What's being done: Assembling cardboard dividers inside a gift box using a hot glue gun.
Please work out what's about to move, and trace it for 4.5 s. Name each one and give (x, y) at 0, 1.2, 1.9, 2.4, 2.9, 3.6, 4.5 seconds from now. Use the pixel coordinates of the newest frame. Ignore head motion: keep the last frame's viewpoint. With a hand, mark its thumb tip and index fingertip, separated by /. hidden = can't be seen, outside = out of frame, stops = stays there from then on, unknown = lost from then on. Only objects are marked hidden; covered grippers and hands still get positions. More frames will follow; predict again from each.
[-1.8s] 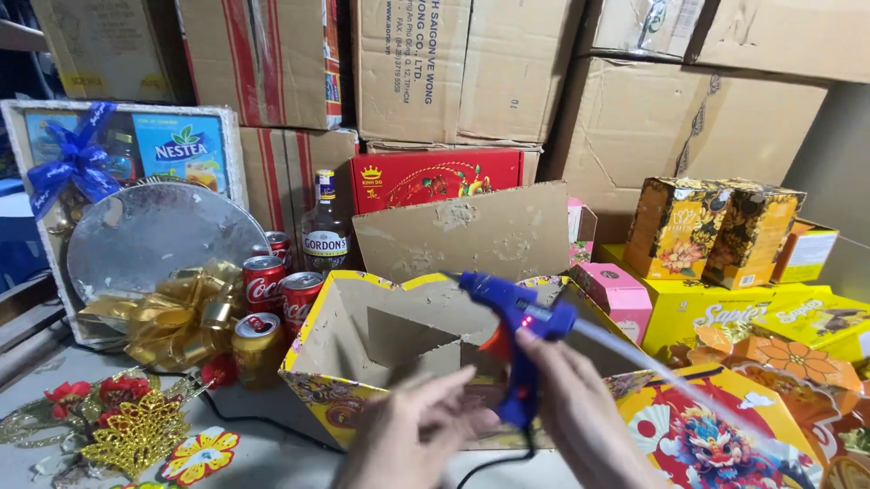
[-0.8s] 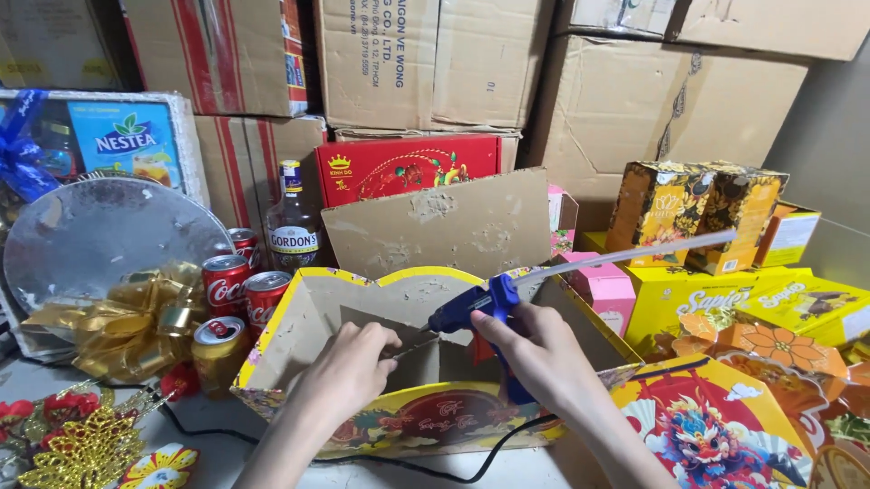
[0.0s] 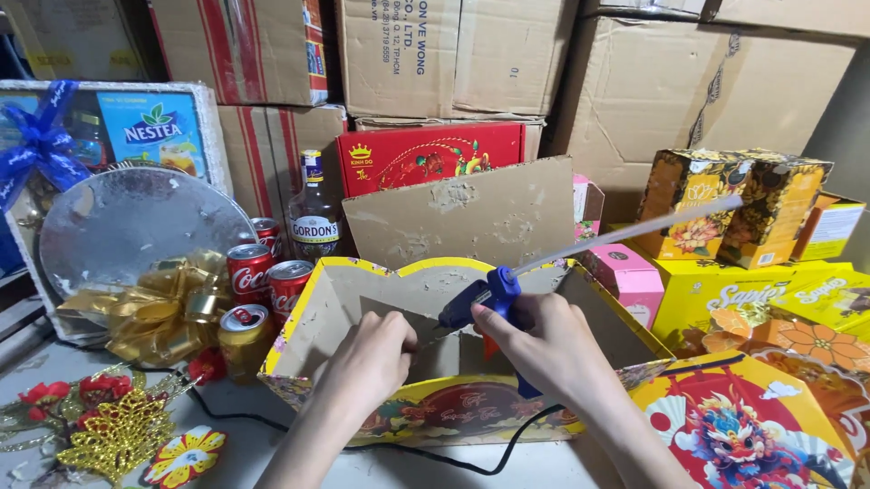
blue hot glue gun: (491, 297) (496, 293) (543, 276) (518, 290) (492, 296) stops
left hand: (406, 354)/(412, 346) (402, 356)/(408, 347) (401, 365)/(442, 312) (412, 368)/(430, 340) (408, 370)/(425, 315) (401, 364)/(415, 324) (398, 364)/(417, 320)
right hand: (474, 312)/(503, 351) (490, 313)/(487, 334) (528, 296)/(528, 324) (507, 304)/(517, 335) (486, 319)/(493, 344) stops

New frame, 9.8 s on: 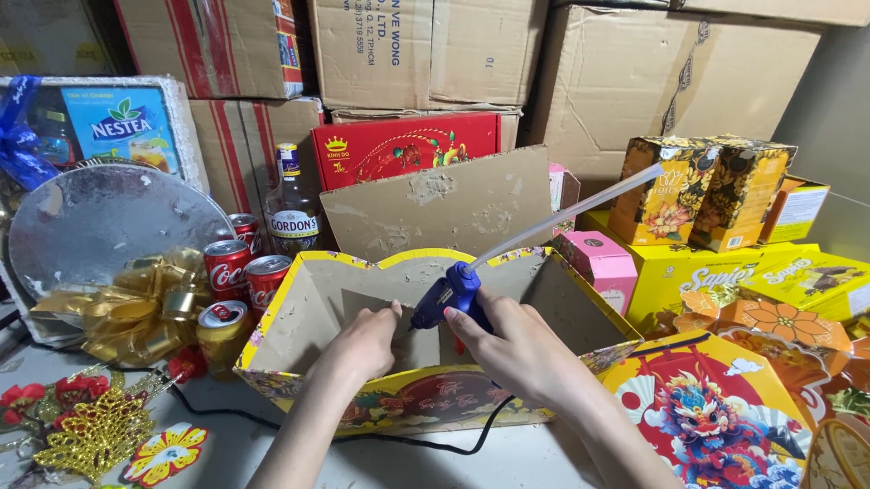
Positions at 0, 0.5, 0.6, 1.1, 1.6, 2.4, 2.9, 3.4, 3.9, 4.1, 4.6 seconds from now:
blue hot glue gun: (454, 291) (454, 291) (455, 291) (451, 295) (453, 294) (457, 291) (459, 291) (473, 282) (460, 289) (465, 290) (475, 284)
left hand: (370, 355)/(396, 305) (374, 350)/(396, 305) (376, 352)/(396, 308) (388, 355)/(397, 332) (379, 355)/(396, 319) (368, 358)/(395, 303) (369, 356)/(395, 304) (368, 360)/(395, 306) (373, 358)/(396, 304) (374, 358)/(396, 305) (382, 355)/(396, 307)
right hand: (447, 311)/(469, 336) (444, 314)/(466, 333) (443, 314)/(464, 332) (439, 318)/(473, 345) (440, 316)/(474, 342) (444, 314)/(467, 335) (448, 312)/(471, 336) (460, 302)/(493, 331) (450, 312)/(474, 331) (453, 310)/(478, 331) (464, 305)/(494, 329)

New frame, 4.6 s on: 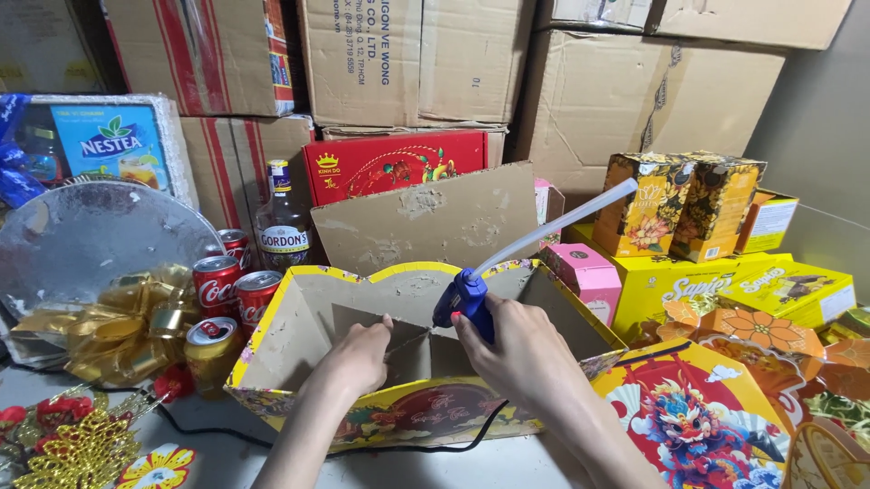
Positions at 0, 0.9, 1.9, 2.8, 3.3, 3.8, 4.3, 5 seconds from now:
left hand: (373, 370)/(387, 321) (368, 377)/(388, 320) (369, 377)/(388, 319) (368, 374)/(388, 320) (371, 371)/(388, 322) (392, 369)/(388, 317) (386, 368)/(387, 318) (392, 371)/(387, 319)
right hand: (454, 318)/(484, 341) (445, 321)/(473, 345) (445, 319)/(468, 344) (447, 323)/(467, 335) (453, 318)/(477, 334) (471, 314)/(481, 327) stops

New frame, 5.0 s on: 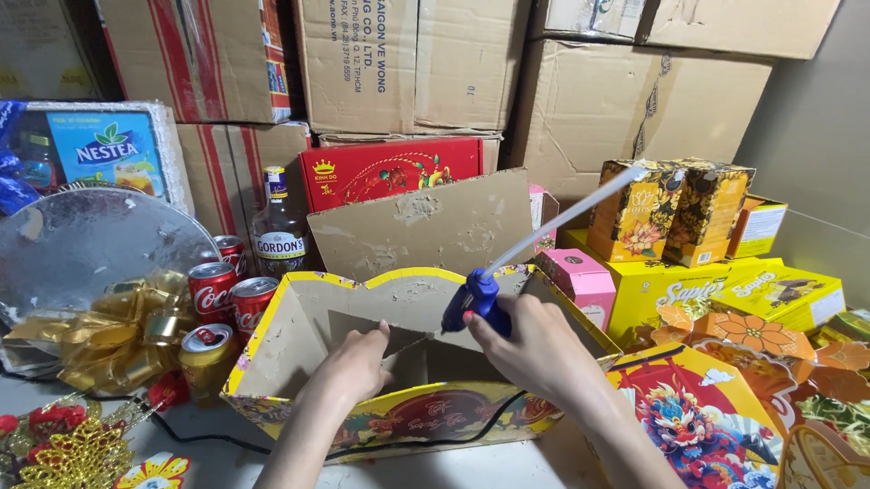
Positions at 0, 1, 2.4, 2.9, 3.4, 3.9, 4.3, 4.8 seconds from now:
left hand: (389, 376)/(384, 324) (376, 376)/(384, 324) (372, 386)/(386, 322) (373, 384)/(386, 322) (362, 385)/(385, 325) stops

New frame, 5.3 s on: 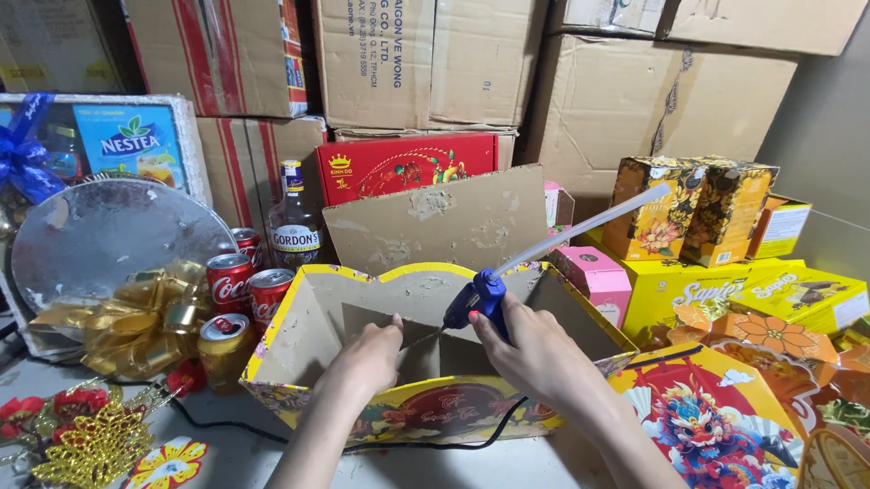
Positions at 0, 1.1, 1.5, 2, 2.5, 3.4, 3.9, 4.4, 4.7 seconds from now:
left hand: (384, 379)/(398, 320) (390, 372)/(397, 318) (372, 377)/(398, 315) (366, 382)/(398, 316) (368, 380)/(399, 316) (399, 337)/(402, 321) (392, 348)/(403, 312) stops
right hand: (472, 316)/(498, 336) (470, 319)/(495, 335) (472, 310)/(493, 329) (467, 316)/(493, 336) (464, 321)/(484, 334) (473, 314)/(493, 336) (470, 310)/(492, 331) (473, 310)/(494, 330) (467, 310)/(479, 321)

